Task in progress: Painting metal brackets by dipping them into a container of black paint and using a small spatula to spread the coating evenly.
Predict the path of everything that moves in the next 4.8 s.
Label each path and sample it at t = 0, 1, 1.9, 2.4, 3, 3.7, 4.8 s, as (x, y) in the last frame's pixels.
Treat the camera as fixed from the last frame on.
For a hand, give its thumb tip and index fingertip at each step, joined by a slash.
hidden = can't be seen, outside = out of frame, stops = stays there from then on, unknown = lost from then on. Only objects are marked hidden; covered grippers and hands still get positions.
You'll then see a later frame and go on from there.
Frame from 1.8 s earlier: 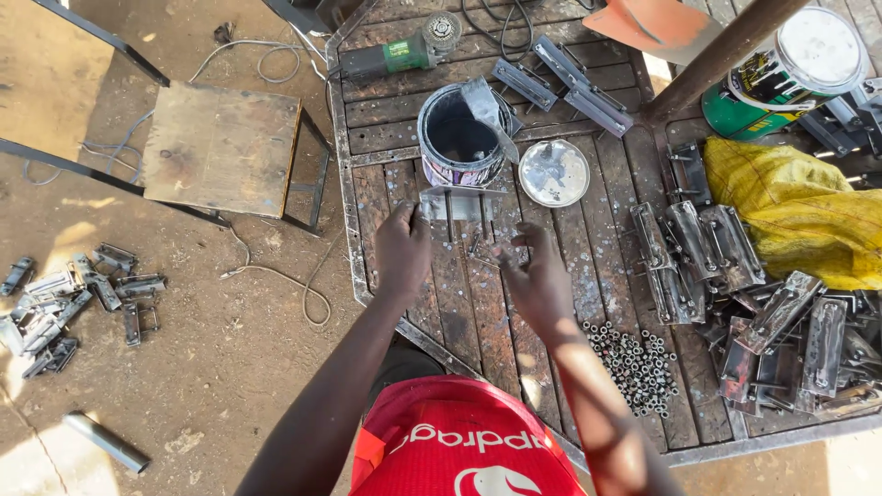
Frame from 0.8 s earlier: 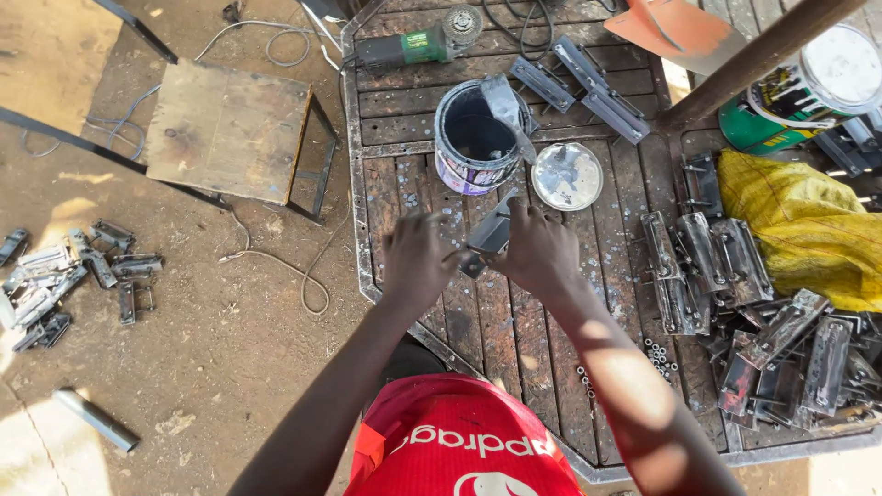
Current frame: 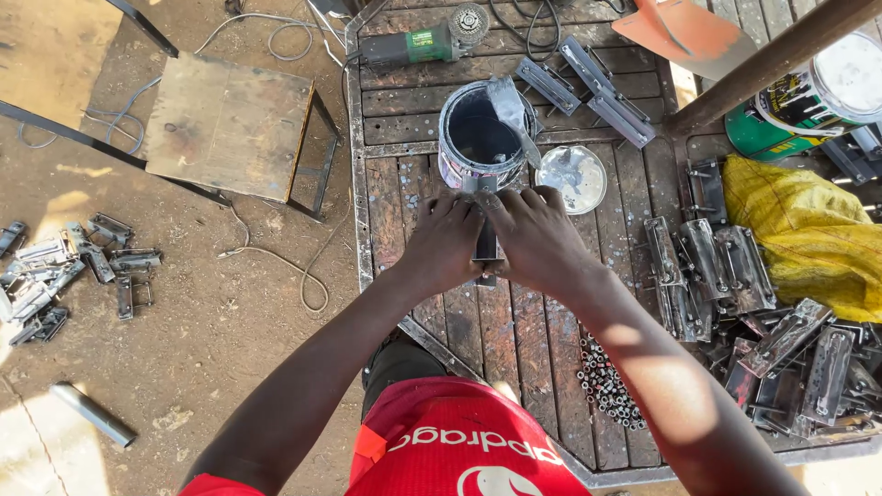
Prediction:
metal angle bracket: (485, 231) (414, 174) (422, 169) (423, 168) (423, 168) (411, 151) (431, 190)
paint-covered flat brush: (513, 116) (514, 110) (500, 168) (486, 183) (504, 159) (544, 159) (537, 108)
left hand: (487, 271)/(481, 212) (424, 215)/(391, 162) (447, 170)/(395, 159) (448, 167)/(392, 161) (453, 164)/(390, 155) (404, 152)/(384, 150) (409, 182)/(418, 179)
right hand: (485, 271)/(482, 192) (526, 148)/(535, 134) (527, 185)/(527, 178) (505, 208)/(505, 194) (519, 190)/(523, 174) (580, 164)/(582, 165) (585, 90)/(578, 93)

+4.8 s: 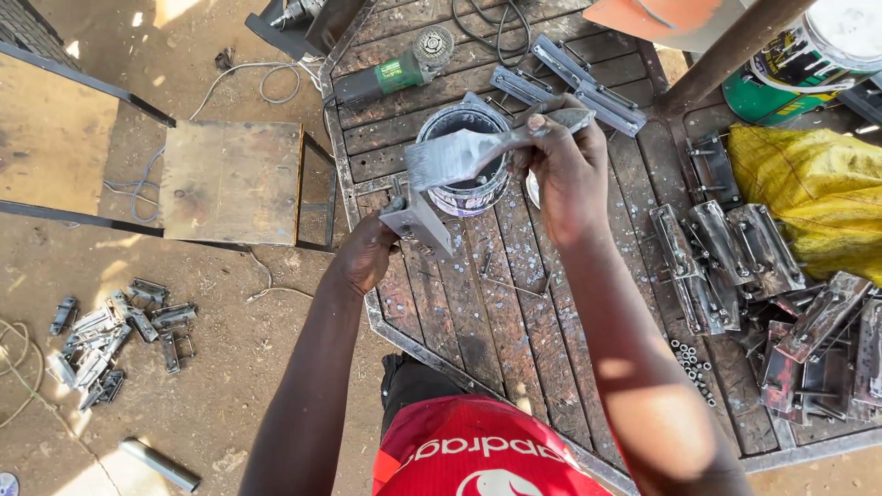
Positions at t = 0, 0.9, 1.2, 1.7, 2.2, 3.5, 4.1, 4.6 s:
metal angle bracket: (419, 222) (410, 218) (423, 225) (394, 221) (380, 226) (421, 218) (411, 225) (404, 226)
paint-covered flat brush: (489, 146) (501, 169) (464, 147) (468, 135) (438, 125) (536, 158) (544, 309) (538, 327)
narrow square U-bolt: hidden hidden hidden (393, 244) (380, 245) (402, 204) (397, 235) (392, 240)
left hand: (395, 219)/(405, 213) (382, 209)/(398, 199) (396, 224)/(407, 211) (356, 212)/(378, 204) (348, 223)/(367, 220) (435, 222)/(401, 195) (419, 263)/(371, 213) (425, 258)/(366, 211)
right hand: (534, 119)/(529, 122) (536, 147)/(537, 148) (500, 121)/(507, 127) (488, 126)/(494, 111) (458, 125)/(468, 118) (571, 149)/(558, 172) (563, 287)/(587, 276) (558, 284)/(575, 272)

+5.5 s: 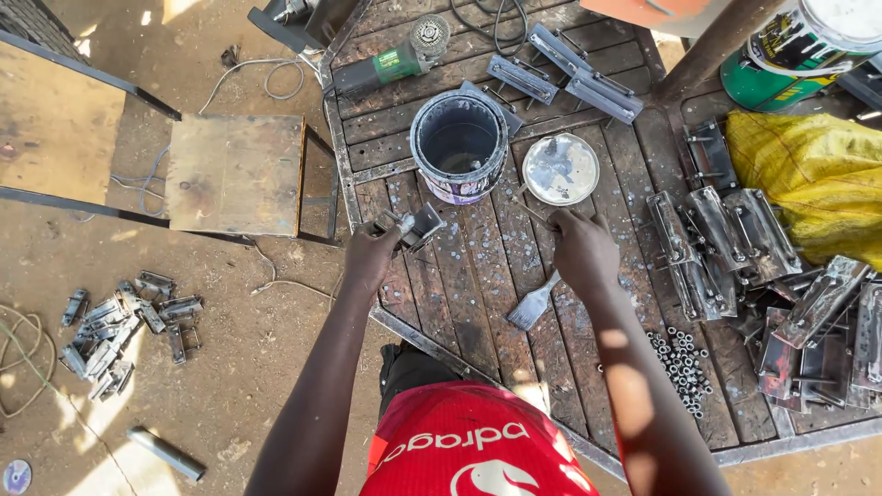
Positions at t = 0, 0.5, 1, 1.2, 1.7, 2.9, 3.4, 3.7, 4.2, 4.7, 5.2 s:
metal angle bracket: (419, 226) (411, 225) (408, 245) (415, 245) (415, 248) (421, 260) (455, 278) (486, 296) (532, 278) (550, 237) (545, 154)
open paint can: (459, 145) (459, 145) (459, 145) (459, 145) (459, 145) (459, 145) (459, 145) (459, 145) (459, 145) (458, 148) (440, 173)
wide square U-bolt: (535, 214) (524, 227) (487, 216) (486, 213) (468, 218) (442, 258) (468, 284) (497, 287) (546, 276) (560, 229) (555, 138)
left hand: (402, 225)/(391, 238) (396, 214)/(400, 227) (390, 235)/(397, 222) (393, 241)/(403, 219) (388, 246)/(401, 219) (393, 256)/(419, 228) (418, 255)/(454, 258) (453, 274)/(477, 272) (456, 218)/(467, 235) (434, 170)/(425, 180) (420, 194)/(411, 211)
right hand: (559, 236)/(551, 227) (532, 206)/(510, 213) (504, 199)/(470, 217) (495, 203)/(460, 219) (494, 208)/(466, 225) (432, 289)/(439, 245) (462, 309)/(469, 263) (490, 324)/(494, 283) (532, 306)/(540, 264) (545, 246)/(564, 221) (539, 154)/(564, 142)

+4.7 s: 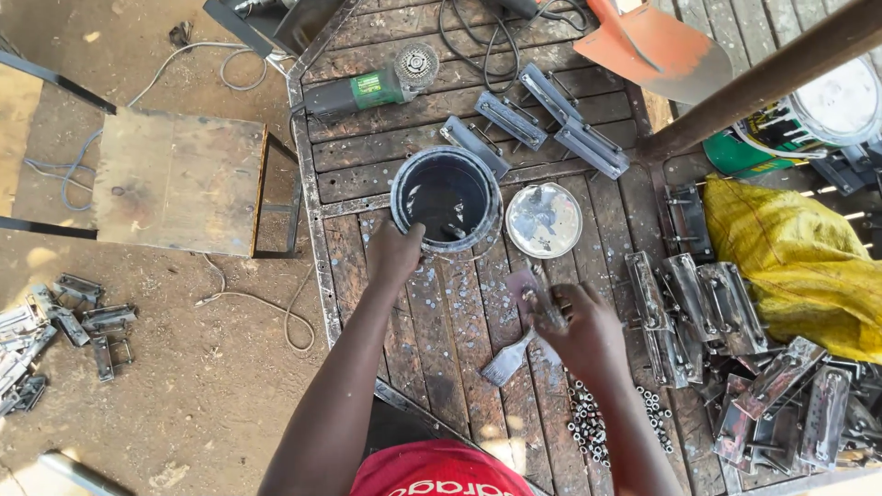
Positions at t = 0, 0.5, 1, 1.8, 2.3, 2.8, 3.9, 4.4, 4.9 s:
metal angle bracket: (537, 309) (537, 220) (424, 143) (416, 170) stops
open paint can: (445, 201) (422, 227) (394, 254) (400, 259) (394, 255) stops
metal angle bracket: (646, 291) (646, 291) (646, 291) (646, 291) (646, 291) (646, 291) (581, 328) (478, 359) (409, 354)
wide square U-bolt: (549, 303) (550, 206) (433, 134) (423, 167) stops
left hand: (418, 226)/(406, 231) (402, 253)/(389, 265) (364, 284)/(356, 292) (370, 285)/(356, 291) (428, 344)/(434, 351) (496, 357)/(490, 355) (521, 346)/(512, 340) (495, 359)/(485, 356) (401, 343)/(404, 345)
right hand: (534, 321)/(553, 295) (532, 221)/(558, 209) (424, 166)/(448, 134) (524, 317)/(537, 307) (561, 374)/(574, 369) (621, 346)/(646, 340) (595, 355)/(599, 343) (488, 370)/(495, 358) (480, 350)/(490, 342)

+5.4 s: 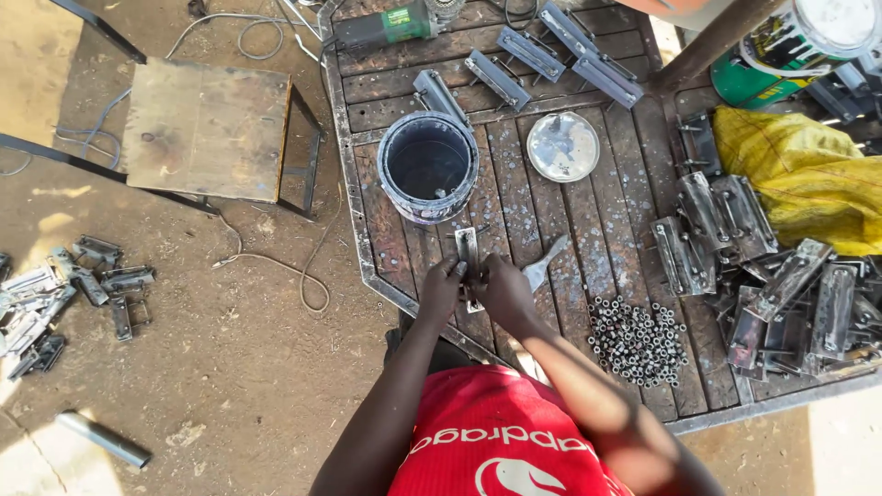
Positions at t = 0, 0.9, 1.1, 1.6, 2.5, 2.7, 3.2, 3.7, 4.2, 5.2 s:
paint-covered flat brush: (542, 267) (542, 267) (542, 267) (542, 267) (532, 275) (535, 224) (407, 149) (417, 135) (515, 146) (572, 199)
metal angle bracket: (469, 267) (455, 276) (464, 273) (493, 250) (440, 256) (418, 243) (344, 209) (357, 199) (455, 226) (483, 219)
wide square U-bolt: (477, 276) (517, 218) (540, 175) stops
left hand: (464, 260)/(469, 256) (441, 269)/(435, 261) (454, 262)/(452, 259) (466, 263)/(464, 274) (414, 267)/(419, 269) (383, 261)/(388, 258) (311, 237)/(310, 230) (325, 222)/(324, 215) (418, 237)/(416, 228) (446, 240)/(447, 222)
right hand: (470, 286)/(484, 278) (514, 238)/(519, 223) (500, 230)/(502, 203) (522, 221)/(524, 220) (532, 252)/(541, 261) (545, 218)/(545, 217) (416, 157)/(411, 149) (432, 137)/(439, 133) (547, 130)/(545, 142) (601, 177)/(593, 181)

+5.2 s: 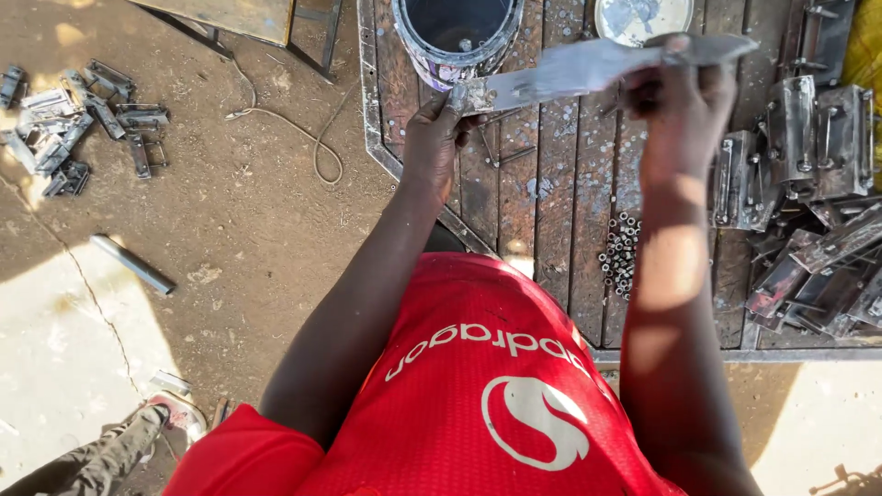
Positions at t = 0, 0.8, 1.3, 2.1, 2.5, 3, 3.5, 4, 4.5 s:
paint-covered flat brush: (627, 59) (663, 87) (594, 75) outside outside hidden hidden hidden hidden
metal angle bracket: (510, 91) (517, 100) (495, 91) (476, 22) outside outside outside outside outside
left hand: (461, 112)/(467, 88) (461, 110)/(467, 93) (463, 115)/(463, 87) (418, 53)/(417, 28) outside outside outside outside outside
right hand: (678, 42)/(665, 48) (703, 77)/(699, 75) (642, 72)/(642, 70) (697, 20)/(689, 14) outside (465, 6)/outside (444, 7)/(450, 6) (445, 2)/(452, 4) outside

